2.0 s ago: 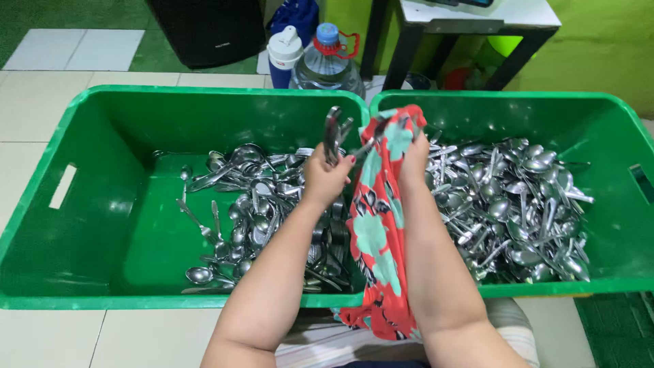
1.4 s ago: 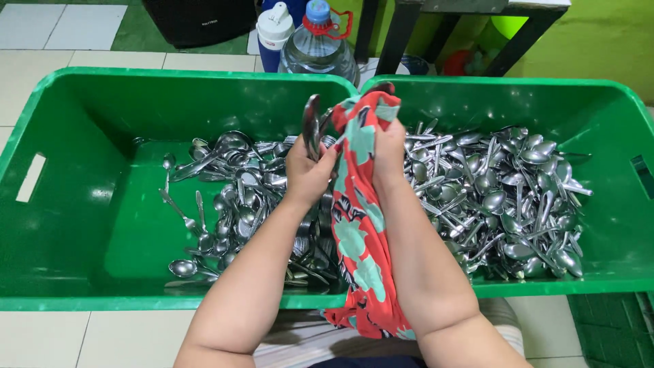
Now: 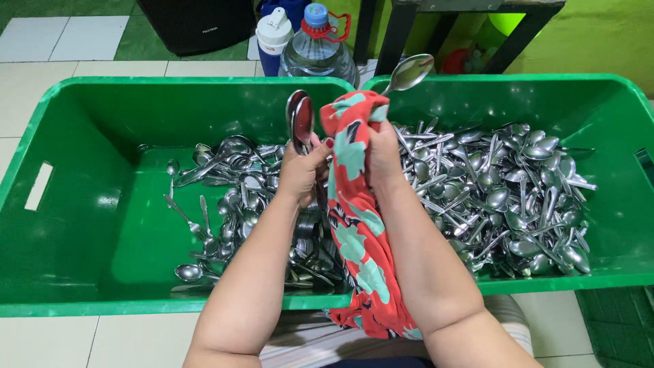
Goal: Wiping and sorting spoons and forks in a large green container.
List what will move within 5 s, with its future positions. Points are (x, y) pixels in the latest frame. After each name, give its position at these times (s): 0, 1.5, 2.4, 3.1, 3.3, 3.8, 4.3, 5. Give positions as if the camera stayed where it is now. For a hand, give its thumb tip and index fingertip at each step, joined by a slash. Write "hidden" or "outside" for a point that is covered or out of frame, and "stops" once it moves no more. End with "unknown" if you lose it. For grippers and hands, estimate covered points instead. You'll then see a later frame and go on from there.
bunch of metal spoons: (301, 128) (321, 143) (327, 129) (318, 127) (319, 128) (324, 130) (318, 126) (306, 122)
metal spoon: hidden hidden hidden hidden hidden hidden (347, 141) (353, 124)
left hand: (336, 139)/(322, 149) (343, 153)/(350, 150) (331, 141)/(332, 144) (342, 143)/(333, 138) (342, 145)/(334, 138) (340, 151)/(330, 149) (333, 150)/(323, 149) (326, 141)/(317, 143)
right hand: (349, 125)/(355, 113) (339, 137)/(345, 118) (370, 114)/(372, 108) (345, 128)/(350, 111) (353, 126)/(356, 112) (355, 126)/(368, 105) (373, 112)/(382, 101) (402, 119)/(392, 119)

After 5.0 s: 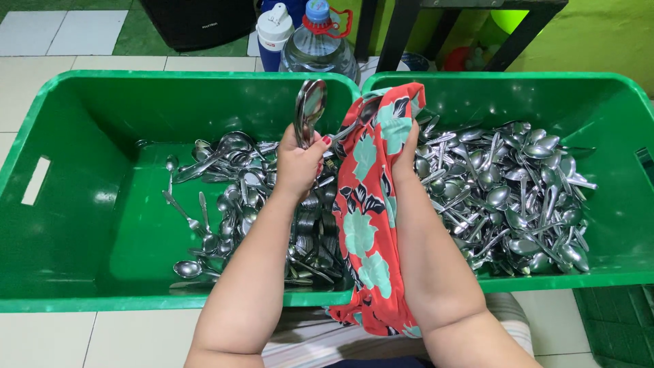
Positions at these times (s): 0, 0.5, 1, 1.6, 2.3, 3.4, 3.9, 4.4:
red floral cloth: (368, 210) (363, 210) (356, 216) (365, 211) (356, 216) (356, 212) (358, 213) (362, 212)
bunch of metal spoons: (308, 119) (310, 122) (305, 119) (307, 119) (311, 115) (319, 128) stops
metal spoon: (355, 122) (347, 130) (363, 90) (392, 100) (412, 68) hidden hidden hidden
left hand: (328, 138)/(319, 140) (330, 137)/(322, 140) (325, 137)/(318, 137) (334, 132)/(323, 140) (322, 132)/(322, 133) (348, 142)/(342, 137) (338, 151)/(337, 148) (334, 147)/(333, 145)
right hand: (404, 117)/(393, 117) (388, 115)/(379, 116) (333, 123)/(336, 122) (385, 116)/(374, 116) (349, 127)/(351, 112) (346, 133)/(349, 109) (359, 120)/(362, 108) (363, 114)/(364, 107)

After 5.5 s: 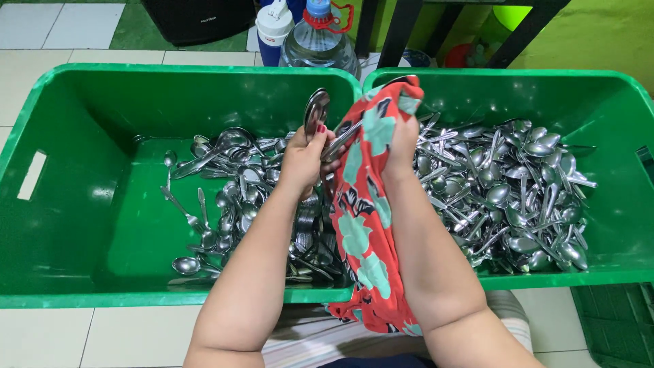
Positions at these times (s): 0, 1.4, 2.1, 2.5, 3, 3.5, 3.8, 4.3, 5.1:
bunch of metal spoons: (315, 121) (316, 126) (305, 125) (323, 120) (314, 125) (338, 140) (332, 133) (331, 130) (327, 130)
metal spoon: (356, 128) (399, 88) (417, 52) hidden hidden hidden hidden hidden hidden
metal spoon: hidden hidden hidden hidden hidden hidden hidden (360, 127) (370, 107)
left hand: (324, 124)/(332, 134) (348, 134)/(337, 141) (313, 142)/(321, 129) (325, 123)/(334, 126) (340, 136)/(334, 134) (346, 153)/(345, 157) (345, 145)/(345, 151) (337, 146)/(338, 148) (335, 136)/(334, 137)
right hand: (385, 104)/(381, 101) (379, 106)/(376, 108) (357, 121)/(361, 110) (351, 117)/(361, 98) (338, 134)/(339, 107) (385, 108)/(385, 103) (366, 115)/(370, 99) (392, 103)/(399, 102) (366, 110)/(358, 116)

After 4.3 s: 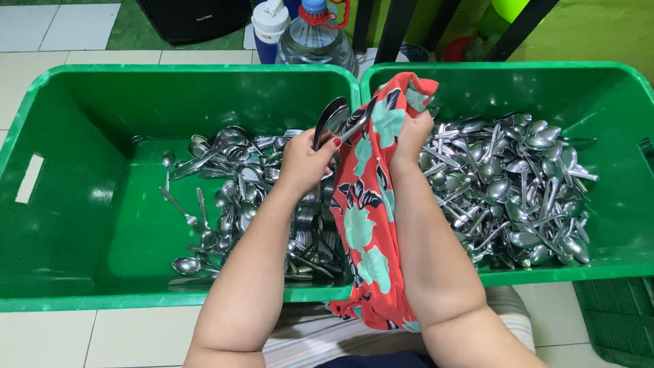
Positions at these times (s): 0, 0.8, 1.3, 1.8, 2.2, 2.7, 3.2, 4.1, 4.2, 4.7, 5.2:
red floral cloth: (368, 201) (362, 199) (366, 200) (362, 201) (360, 203) (367, 200) (359, 206) (361, 204) (360, 205) (357, 206) (357, 215)
bunch of metal spoons: (328, 127) (324, 127) (324, 127) (329, 129) (322, 123) (308, 124) (301, 124) (318, 123) (319, 121) (312, 119) (293, 115)
metal spoon: (358, 123) (367, 102) (363, 103) (369, 87) (376, 80) (384, 98) (401, 66) hidden hidden hidden hidden
left hand: (335, 143)/(336, 145) (333, 133)/(331, 134) (330, 135)/(326, 148) (334, 136)/(335, 140) (329, 133)/(331, 130) (336, 132)/(327, 134) (334, 120)/(321, 132) (319, 127)/(329, 128) (320, 125)/(328, 126) (340, 137)/(328, 126) (323, 125)/(322, 117)
right hand: (390, 98)/(397, 97) (363, 106)/(355, 112) (408, 114)/(397, 116) (368, 110)/(361, 116) (352, 113)/(356, 112) (402, 112)/(400, 121) (351, 121)/(355, 111) (378, 104)/(386, 101) (356, 109)/(369, 104) (362, 108)/(374, 107) (334, 132)/(349, 128)

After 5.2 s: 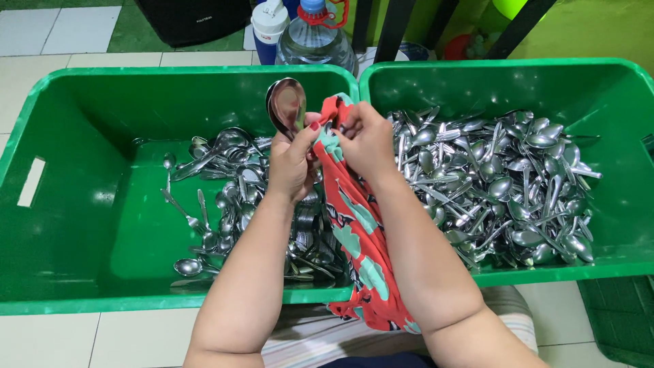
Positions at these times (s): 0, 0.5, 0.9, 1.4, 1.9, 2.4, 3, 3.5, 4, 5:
red floral cloth: (356, 215) (362, 198) (371, 193) (382, 188) (359, 202) (360, 205) (360, 203) (364, 203) (372, 205) (365, 206)
bunch of metal spoons: (289, 114) (314, 127) (340, 142) (306, 120) (323, 124) (325, 131) (321, 132) (324, 134) (326, 137) (318, 132)
metal spoon: hidden hidden hidden hidden hidden hidden (354, 94) (352, 122) (357, 118) (380, 95)
left hand: (320, 125)/(318, 116) (350, 136)/(341, 117) (361, 169)/(351, 143) (310, 133)/(323, 121) (336, 133)/(338, 129) (343, 139)/(342, 134) (336, 131)/(337, 114) (340, 134)/(336, 138) (338, 136)/(330, 149) (345, 132)/(333, 138)
right hand: (331, 131)/(346, 127) (335, 137)/(338, 104) (399, 120)/(415, 82) (405, 108)/(417, 91) (344, 126)/(373, 69) (348, 114)/(346, 95) (341, 123)/(352, 94) (360, 106)/(374, 87) (378, 105)/(375, 116) (383, 102)/(369, 103)

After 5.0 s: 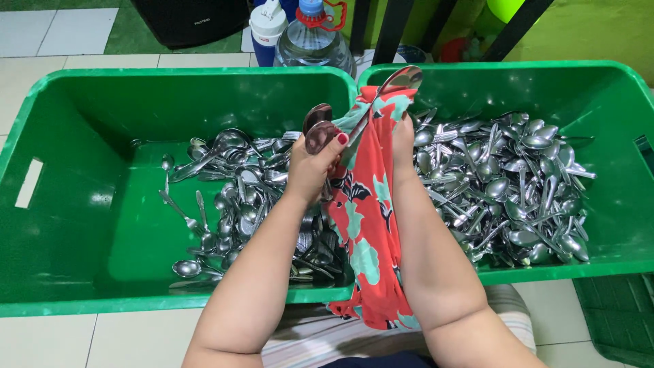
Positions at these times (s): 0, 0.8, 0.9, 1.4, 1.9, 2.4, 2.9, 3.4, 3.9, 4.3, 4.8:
red floral cloth: (366, 206) (360, 210) (360, 210) (373, 195) (415, 188) (514, 169) (390, 182) (378, 201) (371, 199) (426, 178) (371, 173)
bunch of metal spoons: (319, 133) (311, 133) (311, 133) (291, 126) (330, 146) (402, 224) (353, 217) (295, 132) (292, 122) (291, 124) (300, 121)
metal spoon: (380, 96) (370, 72) (371, 74) hidden hidden hidden hidden hidden hidden hidden hidden
left hand: (346, 133)/(334, 139) (335, 127)/(322, 137) (338, 126)/(324, 132) (310, 121)/(306, 125) (347, 149)/(342, 111) (421, 245)/(393, 246) (363, 232)/(348, 236) (303, 148)/(308, 126) (295, 125)/(296, 123) (291, 127)/(293, 125) (304, 129)/(303, 124)
right hand: (383, 103)/(369, 104) (333, 122)/(339, 101) (338, 119)/(342, 102) (414, 122)/(413, 111) (552, 59)/(506, 53) (597, 25)/(587, 9) (463, 67)/(451, 59) (435, 100)/(427, 97) (397, 103)/(395, 91) (570, 41)/(556, 28) (413, 98)/(416, 86)

